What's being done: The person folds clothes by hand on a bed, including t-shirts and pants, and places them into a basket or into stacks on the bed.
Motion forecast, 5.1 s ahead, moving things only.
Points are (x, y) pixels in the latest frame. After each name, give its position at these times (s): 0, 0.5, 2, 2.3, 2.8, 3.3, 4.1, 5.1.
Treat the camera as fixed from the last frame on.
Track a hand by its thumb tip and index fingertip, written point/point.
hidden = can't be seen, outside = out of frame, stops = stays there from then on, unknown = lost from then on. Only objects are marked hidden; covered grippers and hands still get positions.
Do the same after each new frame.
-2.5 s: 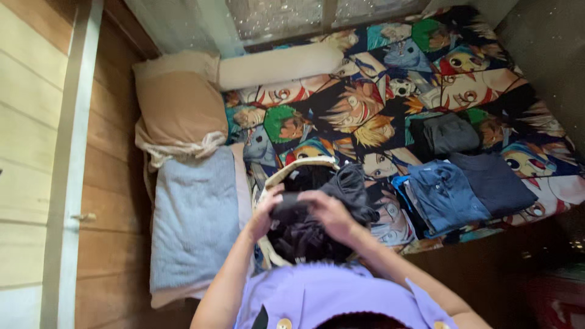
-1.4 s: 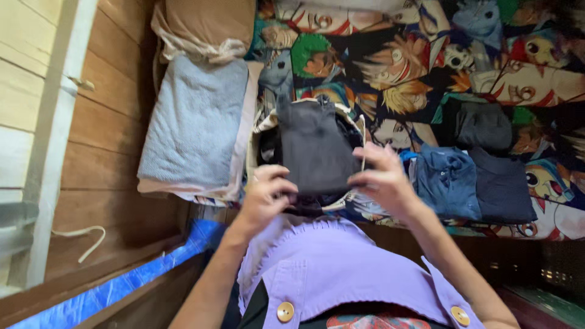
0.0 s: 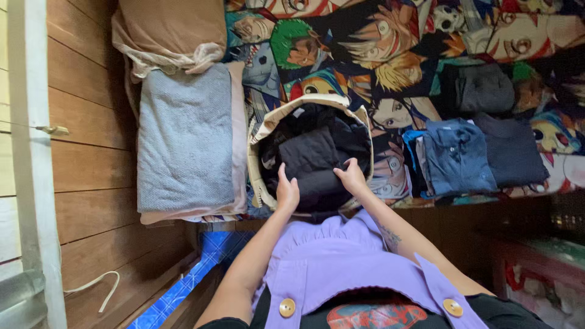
dark gray tank top: (313, 169) (330, 161) (452, 150) (456, 150) (454, 149) (461, 159) stops
black athletic t-shirt: (347, 139) (347, 139) (347, 139) (347, 139) (347, 139) (347, 139) (356, 161) (423, 118)
left hand: (295, 179)/(282, 163) (325, 178)/(308, 161) (424, 174)/(420, 168) (427, 160)/(415, 158) (438, 143)/(426, 136) (382, 152)/(379, 138) (361, 181)/(366, 152) (346, 124)/(346, 111)
right hand: (335, 170)/(347, 166) (343, 166)/(346, 157) (479, 176)/(480, 169) (476, 175)/(488, 162) (442, 177)/(468, 157) (436, 174)/(455, 152) (364, 155)/(353, 149) (464, 64)/(449, 51)

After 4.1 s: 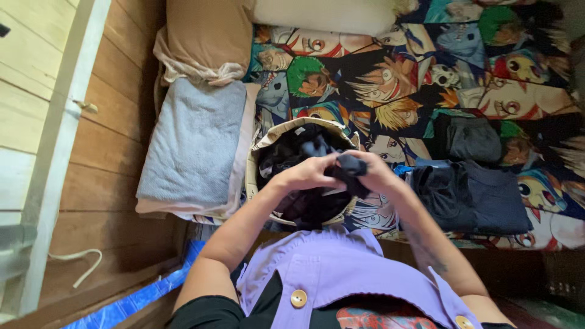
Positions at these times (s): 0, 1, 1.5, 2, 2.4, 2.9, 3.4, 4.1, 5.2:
black athletic t-shirt: (340, 174) (399, 135) (423, 143) (351, 188) (301, 173) (239, 100) (268, 155) (301, 162) (319, 172)
left hand: (341, 188)/(348, 164) (334, 140)/(335, 129) (326, 179)/(319, 177) (356, 160)/(356, 151) (203, 148)/(200, 141) (67, 155)/(62, 133) (307, 253)/(309, 239) (347, 199)/(340, 173) (222, 157)/(228, 159)
right hand: (349, 171)/(339, 164) (428, 88)/(414, 76) (466, 111)/(456, 101) (362, 169)/(342, 154) (379, 123)/(364, 122) outside (400, 56)/(400, 54) (361, 178)/(355, 176) (398, 137)/(389, 146)

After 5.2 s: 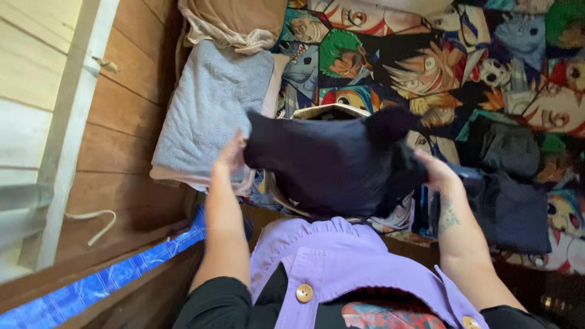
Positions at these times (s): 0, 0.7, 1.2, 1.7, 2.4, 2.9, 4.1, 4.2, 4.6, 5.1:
black athletic t-shirt: (334, 164) (348, 113) (338, 99) (330, 149) (330, 156) (329, 158) (328, 160) (330, 153) (322, 164) (320, 178)
left hand: (237, 133)/(242, 135) (219, 57)/(222, 59) (201, 90)/(201, 84) (215, 164)/(216, 165) (281, 148)/(280, 141) (338, 145)/(335, 142) (271, 113)/(273, 112) (263, 106)/(264, 105) (250, 158)/(251, 154) (245, 182)/(246, 179)
right hand: (421, 143)/(410, 150) (484, 80)/(478, 83) (481, 115)/(484, 99) (422, 193)/(423, 182) (389, 157)/(395, 152) (386, 139)/(387, 137) (397, 114)/(400, 115) (405, 111)/(407, 110) (400, 166)/(401, 161) (389, 198)/(389, 194)

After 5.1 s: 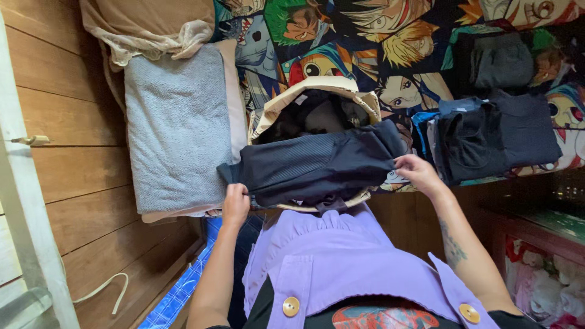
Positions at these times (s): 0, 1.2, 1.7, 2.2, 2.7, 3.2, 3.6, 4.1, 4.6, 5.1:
black athletic t-shirt: (320, 167) (321, 169) (324, 170) (325, 168) (321, 168) (337, 166) (335, 159) (335, 163) (380, 168) (370, 169)
left hand: (245, 194)/(245, 190) (254, 183)/(265, 186) (265, 176)/(274, 180) (251, 176)/(251, 174) (231, 181)/(231, 176) (325, 199)/(329, 185) (279, 159)/(272, 151) (277, 165)/(269, 163) (372, 169)/(366, 154) (344, 174)/(347, 174)
right hand: (397, 169)/(397, 164) (296, 196)/(292, 181) (280, 220)/(268, 197) (282, 223)/(267, 199) (284, 224)/(267, 200) (284, 213)/(276, 196) (329, 166)/(337, 163) (330, 165)/(340, 150) (333, 193)/(340, 176) (368, 187)/(355, 178)

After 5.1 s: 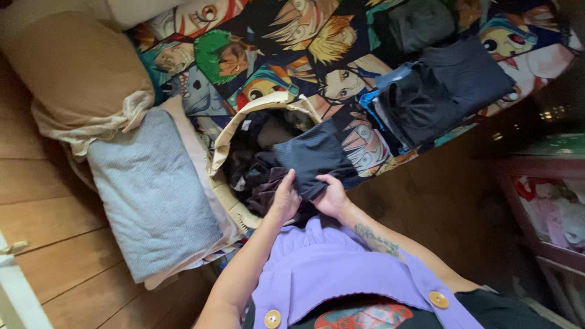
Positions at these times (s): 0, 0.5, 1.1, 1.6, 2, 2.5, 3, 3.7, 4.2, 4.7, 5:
black athletic t-shirt: (315, 158) (361, 133) (420, 63) (408, 97) (407, 92) (416, 99) stops
maroon printed t-shirt: (267, 190) (267, 190) (267, 190) (267, 190) (267, 190) (267, 190) (265, 180) (245, 180) (244, 156) (267, 159) (294, 90)
left hand: (292, 172)/(299, 170) (360, 160)/(364, 137) (437, 101)/(451, 68) (399, 110)/(390, 99) (368, 96)/(360, 90) (372, 127)/(367, 115) (260, 187)/(243, 173) (189, 188)/(185, 192) (154, 162)/(151, 157) (268, 133)/(243, 127) (249, 138)/(245, 126)
right hand: (320, 175)/(306, 172) (390, 167)/(372, 167) (464, 75)/(456, 58) (447, 106)/(447, 95) (414, 120)/(432, 88) (393, 129)/(409, 97) (300, 186)/(290, 166) (291, 137)/(294, 133) (319, 57)/(325, 48) (289, 59)/(288, 37) outside

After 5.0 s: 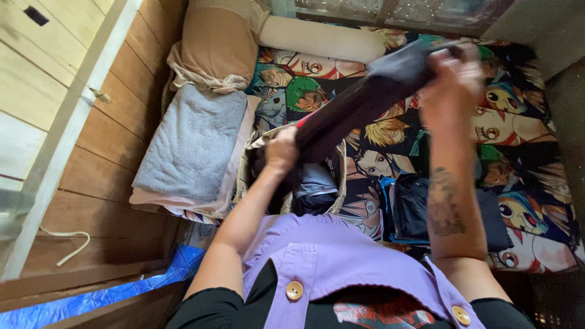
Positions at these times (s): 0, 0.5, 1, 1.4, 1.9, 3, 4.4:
maroon printed t-shirt: (347, 110) (334, 112) (293, 111) (290, 162) (275, 159) (280, 164) (276, 174)
left hand: (290, 137)/(293, 128) (182, 96)/(192, 82) (204, 130)/(190, 111) (166, 146)/(159, 123) (152, 138)/(151, 122) (178, 190)/(176, 175) (299, 159)/(296, 159)
right hand: (442, 57)/(454, 51) (505, 41)/(513, 42) (428, 104)/(428, 102) (381, 126)/(379, 123) (394, 130)/(389, 128) (368, 191)/(374, 185) (321, 171)/(320, 175)

